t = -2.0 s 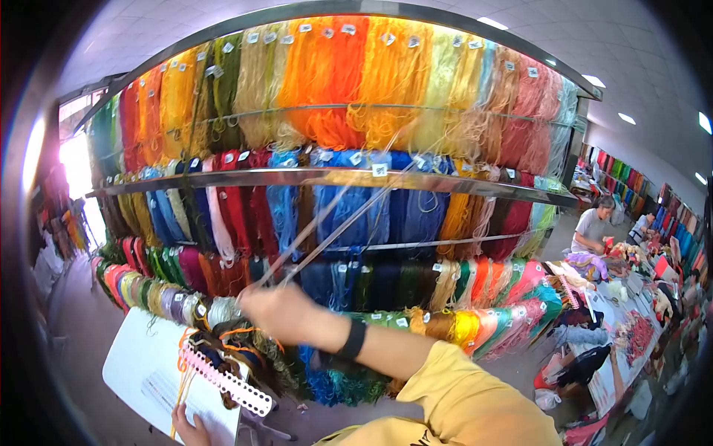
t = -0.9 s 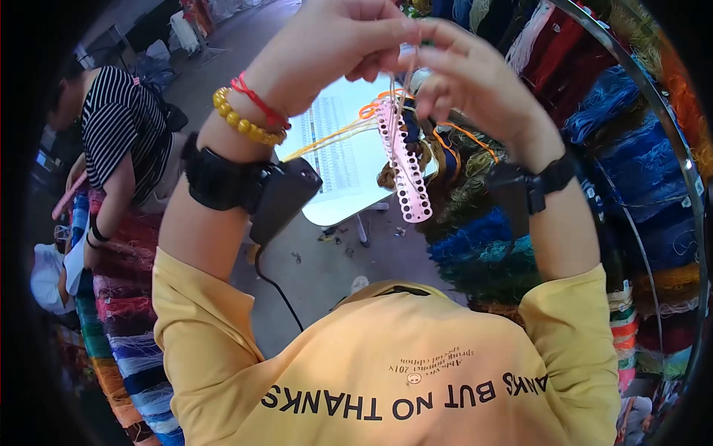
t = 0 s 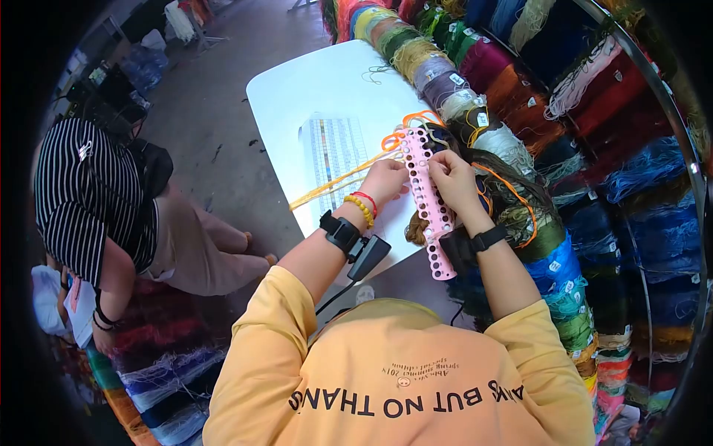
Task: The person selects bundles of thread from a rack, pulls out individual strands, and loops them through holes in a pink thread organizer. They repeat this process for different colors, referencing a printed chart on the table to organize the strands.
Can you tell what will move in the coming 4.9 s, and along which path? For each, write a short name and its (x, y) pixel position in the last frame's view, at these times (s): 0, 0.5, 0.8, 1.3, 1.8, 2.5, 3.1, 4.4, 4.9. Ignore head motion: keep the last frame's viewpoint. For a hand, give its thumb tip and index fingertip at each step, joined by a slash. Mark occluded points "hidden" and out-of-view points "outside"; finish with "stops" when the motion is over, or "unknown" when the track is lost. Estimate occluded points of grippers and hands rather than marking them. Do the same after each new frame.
pink perforated thread organizer: (428, 202) (431, 198) (430, 199) (429, 200) (423, 203) (431, 199) (425, 170) (429, 174) (434, 177)
pale pink thread strands: (410, 178) (413, 170) (408, 172) (411, 179) (382, 166) (356, 176) (379, 184) stops
left hand: (408, 170)/(410, 173) (409, 164)/(414, 162) (401, 159)/(405, 163) (406, 166)/(416, 170) (355, 165)/(373, 171) (302, 214)/(301, 198) (345, 234)/(345, 216) (334, 180)/(330, 160) (344, 190)/(336, 170)
right hand: (431, 164)/(431, 163) (424, 159)/(427, 159) (421, 162)/(425, 161) (433, 157)/(436, 158) (431, 159)/(430, 166) (437, 154)/(437, 159) (379, 186)/(376, 175) (417, 192)/(418, 179) (427, 198)/(429, 189)

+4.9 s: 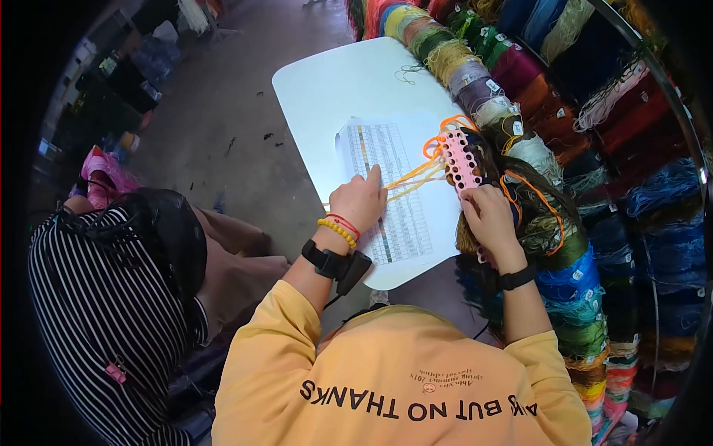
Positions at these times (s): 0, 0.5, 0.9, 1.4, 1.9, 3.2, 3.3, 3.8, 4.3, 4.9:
pink perforated thread organizer: (468, 182) (473, 190) (478, 211) stops
left hand: (384, 191)/(374, 170) (389, 202)/(378, 180) (392, 204)/(382, 181) (405, 215)/(392, 195) (622, 365)/(627, 359) (667, 392)/(667, 388) unknown
right hand: (466, 204)/(468, 195) (474, 227)/(475, 216) (538, 274)/(541, 262) (622, 371)/(627, 365) (661, 401)/(661, 398) stops

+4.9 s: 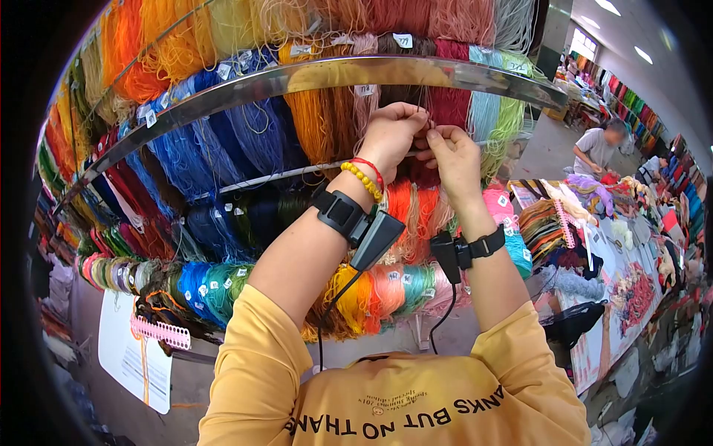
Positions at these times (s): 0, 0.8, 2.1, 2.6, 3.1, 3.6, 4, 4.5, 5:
dark brown thread strands: (430, 120) (433, 115) (428, 140) (423, 230) (451, 345) (406, 252) (240, 321) (280, 306) (294, 295)
left hand: (423, 113)/(427, 118) (432, 119)/(435, 120) (434, 62)/(441, 62) (431, 61)/(445, 66) (430, 125)/(426, 121) (387, 273)/(397, 283) (175, 255)/(186, 257) (255, 270)/(269, 274) (276, 263)/(289, 268)
right hand: (432, 130)/(429, 133) (449, 111)/(448, 106) (414, 172)/(414, 170) (429, 324)/(434, 324) (468, 375)/(469, 375) (430, 241)/(430, 238) (422, 115)/(425, 117) (420, 99)/(425, 101) (427, 102)/(427, 104)

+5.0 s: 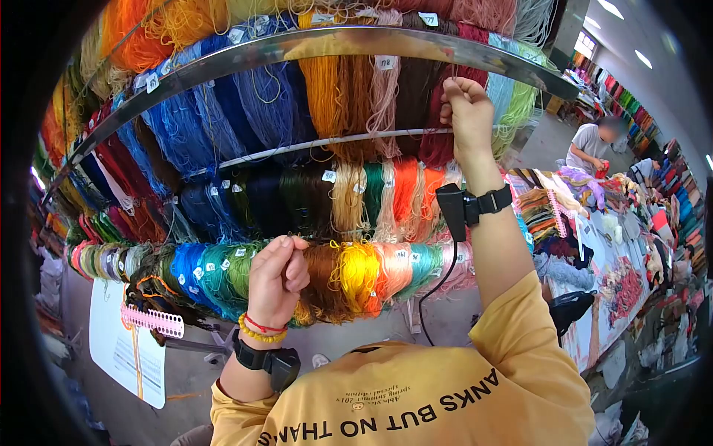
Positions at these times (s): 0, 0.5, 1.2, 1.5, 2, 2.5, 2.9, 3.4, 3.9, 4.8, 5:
dark brown thread strands: (305, 273) (317, 272) (442, 135) (424, 151) (385, 187) (275, 413) (191, 399) (147, 418) (158, 393) (135, 323) (134, 321)
left hand: (286, 239)/(300, 244) (304, 237)/(317, 244) (433, 128)/(436, 141) (428, 110)/(439, 120) (364, 230)/(371, 239) (265, 423)/(268, 424) (169, 384)/(183, 390) (117, 389)/(130, 392) (169, 390)/(178, 392) (136, 323)/(139, 324) (136, 321)/(138, 322)
right hand: (447, 81)/(446, 83) (452, 73)/(448, 75) (445, 141)/(442, 146) (417, 160)/(418, 162) (434, 83)/(431, 67) (412, 113)/(414, 109) (171, 381)/(151, 364) (121, 383)/(120, 374) (118, 374)/(128, 380) (129, 317)/(132, 315) (131, 319)/(130, 316)

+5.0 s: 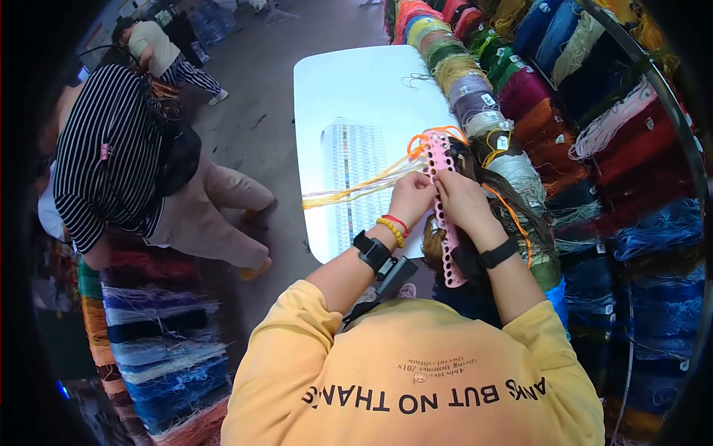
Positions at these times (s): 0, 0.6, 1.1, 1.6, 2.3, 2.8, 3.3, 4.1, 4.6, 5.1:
pink perforated thread organizer: (446, 210) (443, 214) (442, 220) (443, 222) (443, 218) (438, 219) (443, 220) (439, 213) (444, 225) (444, 225)
dark brown thread strands: (435, 185) (431, 186) (432, 184) (415, 185) (420, 190) (415, 189) (330, 195) (373, 199) stops
left hand: (433, 188)/(431, 187) (431, 185)/(439, 180) (431, 186)/(436, 183) (398, 178)/(394, 178) (411, 179)/(426, 184) (398, 180)/(410, 188) (237, 184)/(238, 198) (348, 183)/(351, 167) (352, 184)/(363, 169) (359, 185)/(358, 167)
right hand: (440, 186)/(442, 181) (433, 186)/(440, 181) (438, 179)/(444, 183) (439, 201)/(442, 190) (440, 199)/(445, 191) (428, 207)/(431, 178) (431, 204)/(433, 180) (421, 230)/(430, 212) (480, 282)/(490, 271) (587, 408)/(597, 400)

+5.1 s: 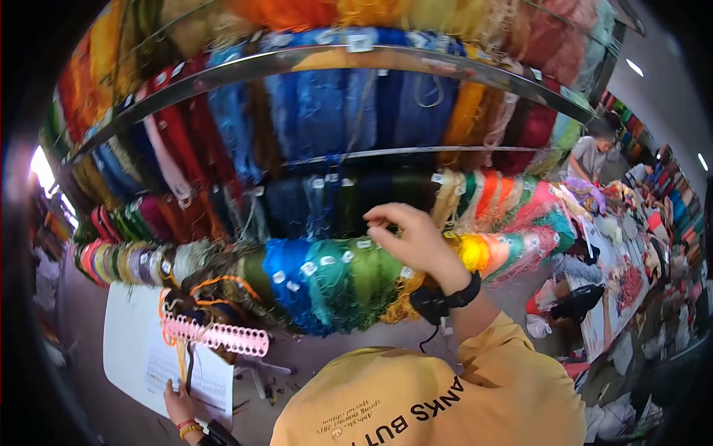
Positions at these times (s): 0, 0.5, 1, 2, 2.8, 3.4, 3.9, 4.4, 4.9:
left hand: (181, 384)/(170, 378) (329, 277)/(327, 264) (498, 152)/(507, 143) (464, 120)/(478, 113) (452, 133)/(467, 123) (462, 122)/(472, 109) (488, 114)/(482, 109) (505, 135)/(501, 130) (486, 126)/(482, 123)
right hand: (373, 232)/(370, 217) (513, 143)/(510, 138) (518, 118)/(519, 109) (518, 114)/(516, 109) (502, 126)/(503, 118) (501, 128)/(503, 115) (507, 124)/(505, 121) (501, 114)/(502, 112) (510, 118)/(505, 120)

